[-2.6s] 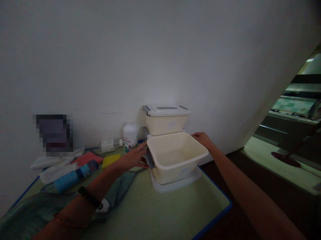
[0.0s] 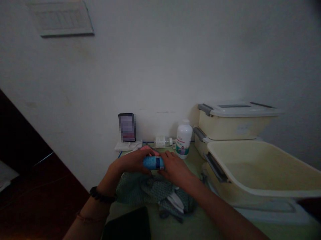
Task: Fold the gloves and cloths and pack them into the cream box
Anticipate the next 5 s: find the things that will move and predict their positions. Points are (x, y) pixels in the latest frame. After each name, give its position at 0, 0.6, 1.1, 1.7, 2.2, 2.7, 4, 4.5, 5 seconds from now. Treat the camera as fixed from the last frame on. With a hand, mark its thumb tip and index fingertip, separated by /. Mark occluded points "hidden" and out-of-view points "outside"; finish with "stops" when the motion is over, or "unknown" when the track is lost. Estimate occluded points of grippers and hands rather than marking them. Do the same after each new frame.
green textured cloth with checkered trim: (140, 188) (150, 184) (175, 171) (155, 159) (172, 176) (176, 171) (185, 171) (179, 180) (173, 184)
left hand: (149, 176)/(155, 159) (155, 165)/(157, 161) (168, 170)/(172, 161) (153, 152)/(156, 145) (165, 160)/(164, 157) (160, 161)/(159, 158) (166, 166)/(163, 158) (172, 175)/(168, 163) (163, 164)/(165, 160)
right hand: (161, 171)/(158, 159) (176, 177)/(176, 175) (187, 173)/(191, 159) outside/(150, 214) (181, 179)/(181, 162) unknown

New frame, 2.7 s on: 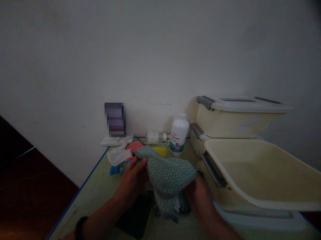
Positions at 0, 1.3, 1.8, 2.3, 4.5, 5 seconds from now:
green textured cloth with checkered trim: (167, 176) (178, 177) (168, 189) (160, 195) (154, 181) (151, 186)
left hand: (149, 160)/(149, 156) (156, 167)/(154, 156) (162, 178)/(159, 162) (153, 164)/(155, 160) unknown

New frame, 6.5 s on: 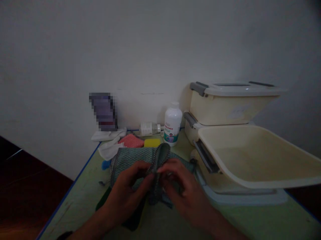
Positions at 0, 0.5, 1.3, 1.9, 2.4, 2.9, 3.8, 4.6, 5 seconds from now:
green textured cloth with checkered trim: (143, 167) (151, 177) (150, 172) (150, 160) (142, 165) (144, 165) (140, 152) (190, 167) (207, 134)
left hand: (151, 177)/(153, 174) (139, 165)/(142, 160) (149, 190)/(158, 183) (117, 124)/(115, 119) (118, 138)/(109, 137) (120, 125)/(111, 127) (134, 108)/(129, 104) (161, 160)/(157, 131) (148, 160)/(148, 143)
right hand: (164, 181)/(160, 176) (166, 198)/(167, 197) (166, 191)/(167, 185) (174, 103)/(172, 122) (171, 126)/(170, 131) (180, 125)/(183, 126) (164, 126)/(161, 113) (218, 104)/(205, 100) (243, 91)/(234, 90)

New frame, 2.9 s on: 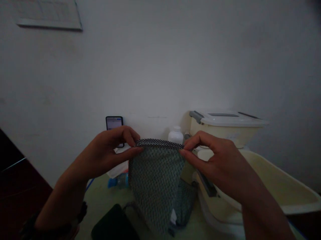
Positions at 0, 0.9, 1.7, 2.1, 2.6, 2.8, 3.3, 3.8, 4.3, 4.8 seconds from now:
green textured cloth with checkered trim: (156, 182) (154, 171) (191, 186) (204, 159) (204, 159) (204, 160) (200, 164) (199, 162) (204, 159) (181, 158)
left hand: (138, 148)/(133, 150) (151, 137)/(148, 134) (169, 178)/(166, 155) (156, 179)/(157, 163) (160, 178)/(159, 166) (163, 175)/(164, 170) (165, 176)/(168, 165) (162, 169)/(162, 170) (169, 178)/(164, 175) (147, 161)/(139, 165)
right hand: (183, 151)/(185, 151) (172, 152)/(169, 140) (209, 139)/(201, 134) (228, 128)/(222, 125) (228, 125)/(222, 122) (223, 126)/(217, 122) (216, 127)/(210, 123) (217, 125)/(213, 123) (220, 123)/(223, 121) (207, 128)/(211, 128)

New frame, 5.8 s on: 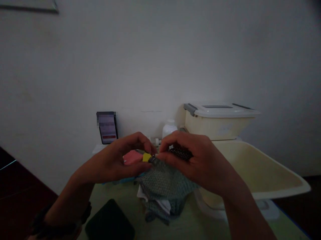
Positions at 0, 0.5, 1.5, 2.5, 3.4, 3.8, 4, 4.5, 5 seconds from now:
green textured cloth with checkered trim: (168, 175) (163, 170) (162, 172) (140, 160) (159, 150) (163, 149) (159, 147) (157, 153) (150, 159)
left hand: (148, 165)/(152, 154) (142, 158)/(139, 156) (145, 140)/(146, 136) (119, 113)/(126, 121) (144, 134)/(141, 120) (145, 144)/(143, 129) (143, 143)/(142, 129) (142, 142)/(144, 137) (132, 130)/(135, 135)
right hand: (159, 157)/(161, 155) (170, 163)/(170, 144) (181, 128)/(188, 123) (163, 143)/(162, 142) (175, 132)/(181, 113) (177, 136)/(175, 117) (176, 139)/(172, 126) (174, 141)/(171, 135) (167, 132)/(168, 139)

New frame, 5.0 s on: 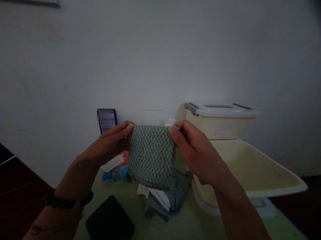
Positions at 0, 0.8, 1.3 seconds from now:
left hand: (134, 128)/(136, 132) (132, 140)/(137, 134) (139, 155)/(136, 148)
right hand: (169, 130)/(169, 137) (156, 148)/(153, 141) (162, 156)/(162, 148)

